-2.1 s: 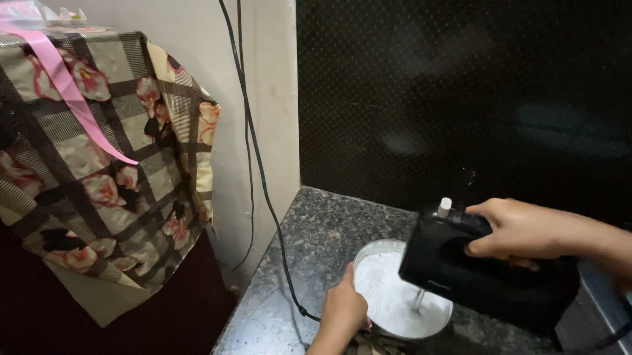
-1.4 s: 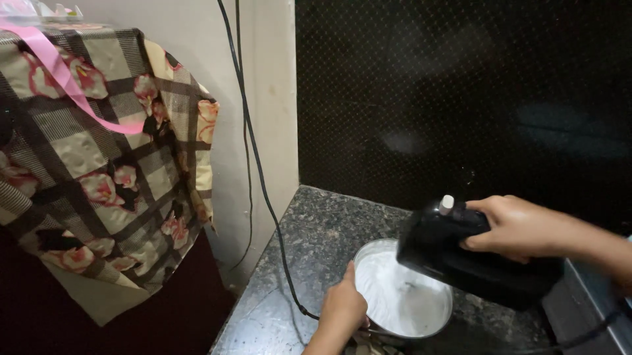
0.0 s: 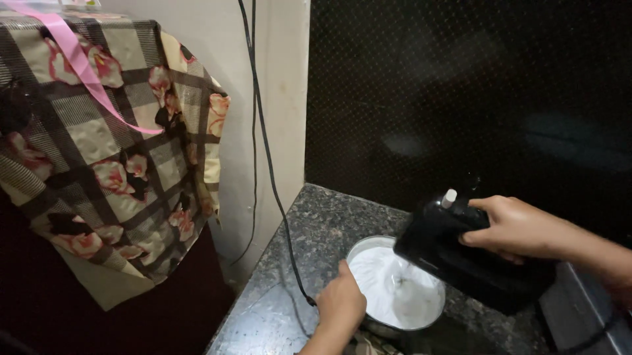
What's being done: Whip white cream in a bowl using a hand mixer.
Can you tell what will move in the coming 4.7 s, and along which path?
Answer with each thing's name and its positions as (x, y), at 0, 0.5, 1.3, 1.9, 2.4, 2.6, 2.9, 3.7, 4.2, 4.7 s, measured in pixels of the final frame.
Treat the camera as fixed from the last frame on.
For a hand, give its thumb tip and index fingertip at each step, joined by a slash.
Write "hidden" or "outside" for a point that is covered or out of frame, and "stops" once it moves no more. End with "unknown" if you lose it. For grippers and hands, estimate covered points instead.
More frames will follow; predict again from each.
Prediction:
black electric hand mixer: (474, 256) (483, 267) (480, 261) (477, 267) (458, 264) (483, 276) (465, 273) (492, 292) (495, 292) (490, 286)
left hand: (348, 294)/(338, 261) (345, 274)/(340, 254) (344, 283)/(339, 262) (338, 264)/(334, 245) (358, 292)/(345, 257) (372, 304)/(346, 259) (389, 316)/(347, 258) (394, 321)/(350, 260) (398, 321)/(350, 262) (399, 322)/(350, 263)
right hand: (463, 241)/(462, 222) (465, 246)/(465, 234) (468, 244)/(469, 233) (461, 246)/(460, 235) (441, 238)/(455, 225) (460, 252)/(473, 231) (449, 249)/(468, 240) (478, 267)/(503, 265) (476, 264)/(507, 270) (465, 258)/(498, 255)

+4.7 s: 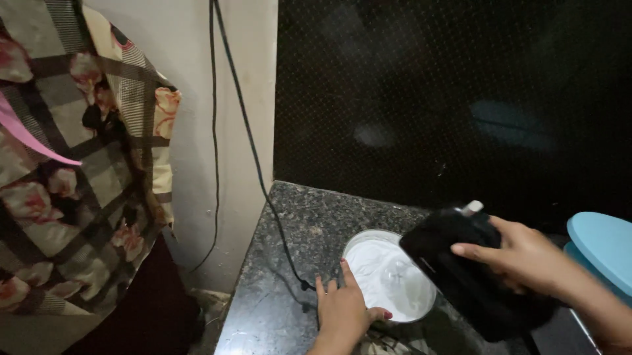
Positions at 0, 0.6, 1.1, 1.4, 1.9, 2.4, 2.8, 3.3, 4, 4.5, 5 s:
black electric hand mixer: (478, 273) (455, 251) (455, 251) (474, 269) (463, 266) (455, 251) (478, 265) (449, 251) (454, 256) (476, 280) (480, 279)
left hand: (394, 319)/(337, 264) (394, 319)/(337, 262) (395, 322)/(340, 262) (354, 299)/(339, 257) (349, 280)/(343, 245) (357, 300)/(339, 258) (334, 259)/(323, 224) (353, 292)/(338, 256) (379, 303)/(343, 256) (401, 325)/(342, 260) (398, 326)/(342, 259)
right hand: (455, 249)/(480, 242) (437, 234)/(451, 213) (434, 235)/(444, 213) (447, 249)/(453, 228) (441, 248)/(445, 226) (439, 236)/(450, 211) (453, 252)/(455, 229) (435, 230)/(441, 213) (438, 224)/(442, 204) (453, 242)/(467, 224) (458, 239)/(476, 230)

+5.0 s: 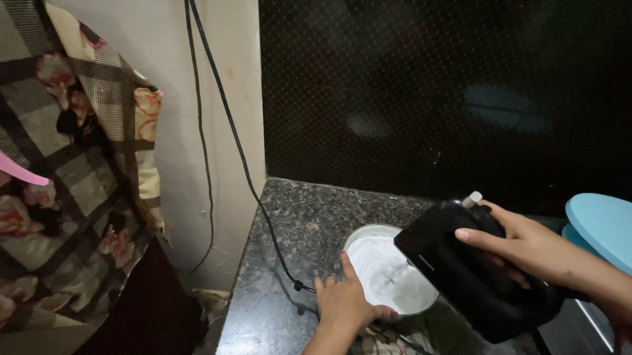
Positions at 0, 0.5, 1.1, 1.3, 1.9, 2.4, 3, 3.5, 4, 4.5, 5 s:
black electric hand mixer: (476, 270) (452, 254) (482, 271) (490, 278) (468, 261) (450, 249) (477, 275) (480, 257) (459, 261) (451, 250) (464, 247)
left hand: (396, 320)/(337, 256) (395, 321)/(336, 255) (395, 319)/(336, 253) (395, 319)/(337, 256) (396, 320)/(336, 255) (397, 320)/(335, 255) (398, 320)/(335, 256) (382, 321)/(341, 245) (376, 317)/(342, 242) (377, 315)/(345, 242) (359, 296)/(345, 242)
right hand: (452, 231)/(470, 220) (431, 214)/(444, 203) (460, 231)/(475, 220) (469, 237)/(487, 225) (449, 218)/(460, 210) (434, 211)/(443, 206) (457, 241)/(467, 225) (461, 229)/(480, 206) (437, 227)/(443, 208) (436, 231)/(451, 200) (446, 226)/(459, 197)

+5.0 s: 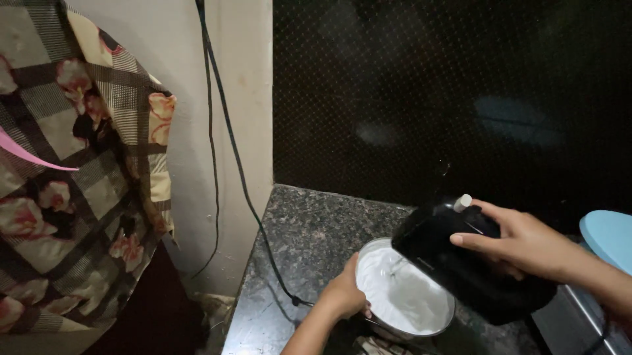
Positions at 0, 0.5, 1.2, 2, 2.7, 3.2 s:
black electric hand mixer: (473, 262) (496, 279) (487, 277) (458, 254) (454, 267) (458, 261)
left hand: (365, 309)/(351, 253) (352, 288)/(338, 249) (344, 290)/(332, 250) (346, 294)/(343, 260) stops
right hand: (454, 241)/(467, 211) (473, 254)/(482, 221) (460, 249)/(464, 220) (439, 233)/(449, 207) (436, 239)/(443, 211) (440, 240)/(455, 214)

